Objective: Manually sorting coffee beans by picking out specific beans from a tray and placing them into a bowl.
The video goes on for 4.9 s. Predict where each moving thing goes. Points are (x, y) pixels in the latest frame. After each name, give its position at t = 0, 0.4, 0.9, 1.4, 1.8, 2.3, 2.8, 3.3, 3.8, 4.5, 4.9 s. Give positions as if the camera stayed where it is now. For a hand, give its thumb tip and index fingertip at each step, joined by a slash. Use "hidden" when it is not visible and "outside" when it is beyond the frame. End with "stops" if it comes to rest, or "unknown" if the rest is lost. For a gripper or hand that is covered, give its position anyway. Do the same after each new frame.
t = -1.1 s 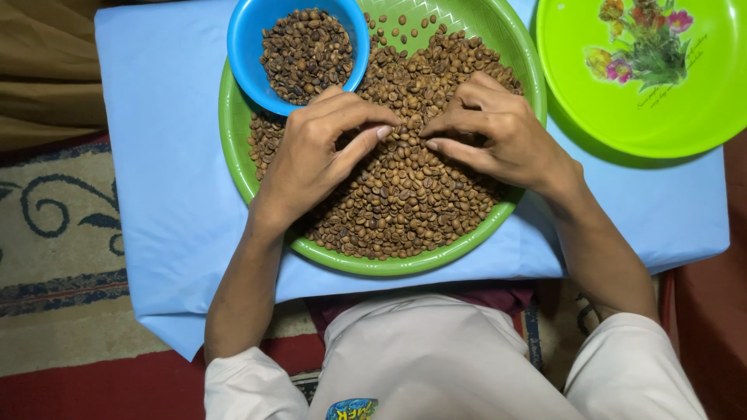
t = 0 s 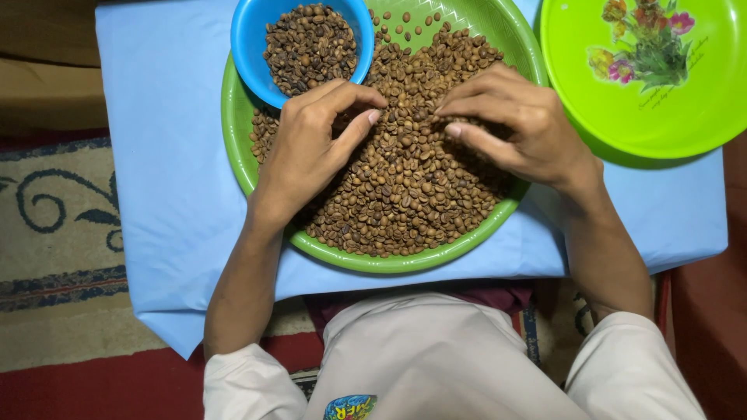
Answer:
dark coffee bean: hidden hidden hidden hidden (385, 178) (380, 91) (302, 62) hidden hidden hidden hidden
brown coffee bean: hidden hidden hidden hidden hidden hidden hidden hidden (426, 151) (432, 133) (434, 133)
left hand: (373, 116)/(379, 101) (373, 132)/(387, 126) (368, 130)/(384, 119) (373, 127)/(383, 115) (369, 124)/(377, 114) (301, 89)/(305, 76) (299, 76)/(293, 61) (321, 87)/(321, 63) (369, 135)/(374, 115) (388, 202)/(399, 177) (391, 201)/(398, 180)
right hand: (454, 129)/(445, 115) (439, 150)/(429, 134) (420, 172)/(409, 161) (403, 180)/(393, 167) (393, 178)/(387, 166) (390, 87)/(385, 86) (311, 57)/(296, 38) (381, 189)/(363, 171) (431, 158)/(423, 141) (444, 136)/(439, 122) (444, 134)/(439, 120)

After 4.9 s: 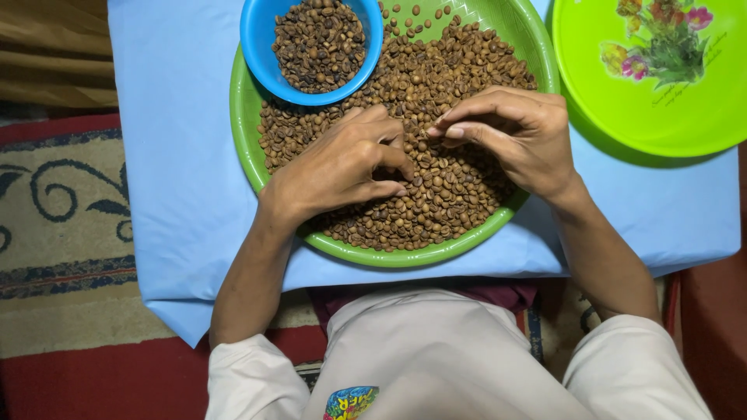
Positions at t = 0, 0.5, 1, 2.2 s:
brown coffee bean: (441, 131) (460, 110) (455, 127) hidden
dark coffee bean: hidden (413, 177) (410, 137) (345, 112)
left hand: (397, 199)/(404, 178) (402, 187)/(403, 172) (400, 144)/(411, 128) (337, 118)/(337, 102)
right hand: (452, 132)/(447, 118) (466, 113)/(468, 98) (462, 134)/(453, 115) (423, 152)/(418, 134)

